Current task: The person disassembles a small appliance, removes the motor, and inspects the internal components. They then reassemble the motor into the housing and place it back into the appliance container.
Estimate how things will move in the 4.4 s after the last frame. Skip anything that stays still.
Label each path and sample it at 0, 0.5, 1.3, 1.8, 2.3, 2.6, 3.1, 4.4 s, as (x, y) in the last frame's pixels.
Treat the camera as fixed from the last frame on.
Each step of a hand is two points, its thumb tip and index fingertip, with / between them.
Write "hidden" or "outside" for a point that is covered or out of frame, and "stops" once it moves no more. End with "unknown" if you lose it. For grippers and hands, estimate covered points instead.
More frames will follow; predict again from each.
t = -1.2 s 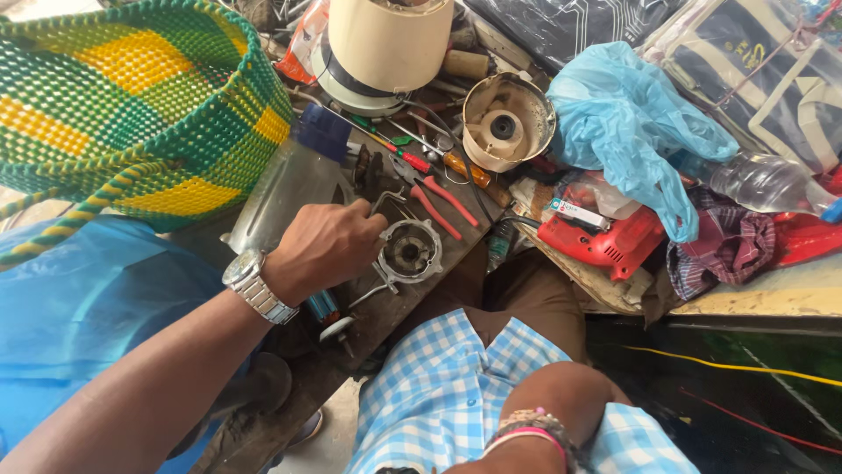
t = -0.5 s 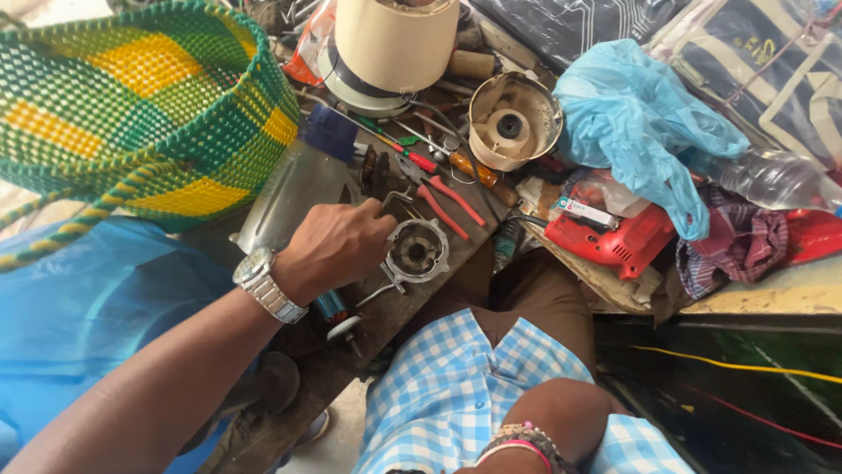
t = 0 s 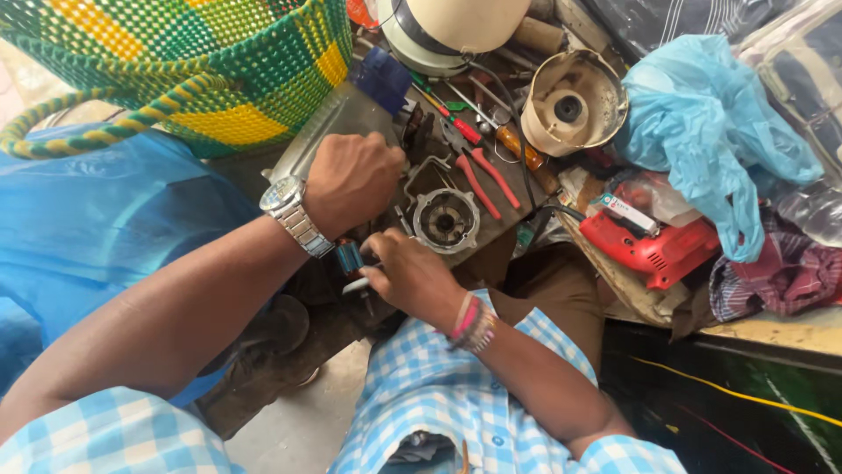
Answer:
blue motor armature with copper windings and white fan: (350, 261) (334, 263) (511, 187) (501, 189) (490, 197) (486, 204) (481, 206) (482, 214)
left hand: (389, 173)/(381, 174) (391, 183)/(385, 183) (413, 187)/(403, 186) (451, 240)/(443, 190) (447, 240)/(440, 222) (442, 248)/(436, 228) (439, 245)/(427, 231) (458, 263)/(439, 249)
right hand: (361, 272)/(366, 247) (325, 275)/(351, 246) (505, 198)/(525, 165) (503, 199)/(511, 162) (502, 197)/(491, 161) (490, 208)/(483, 170) (486, 208)/(476, 175) (483, 218)/(460, 187)

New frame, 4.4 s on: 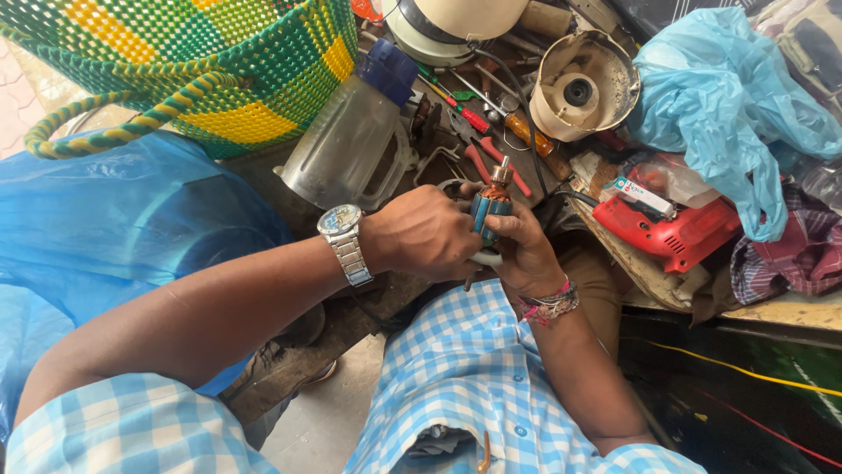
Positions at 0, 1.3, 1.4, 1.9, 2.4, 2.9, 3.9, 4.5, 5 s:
blue motor armature with copper windings and white fan: (491, 215) (490, 215) (492, 216) (500, 224) (499, 226) (498, 226) stops
left hand: (468, 264)/(448, 250) (475, 271)/(460, 254) (479, 271)/(463, 256) (475, 324)/(453, 301) (465, 317)/(448, 296) (460, 311)/(444, 293) stops
right hand: (492, 219)/(469, 188) (488, 226)/(474, 184) (487, 224)/(475, 186) (487, 232)/(490, 189) (484, 234)/(489, 192) (484, 235)/(488, 194) (484, 237)/(487, 195) (488, 239)/(486, 200) (491, 239)/(486, 200)

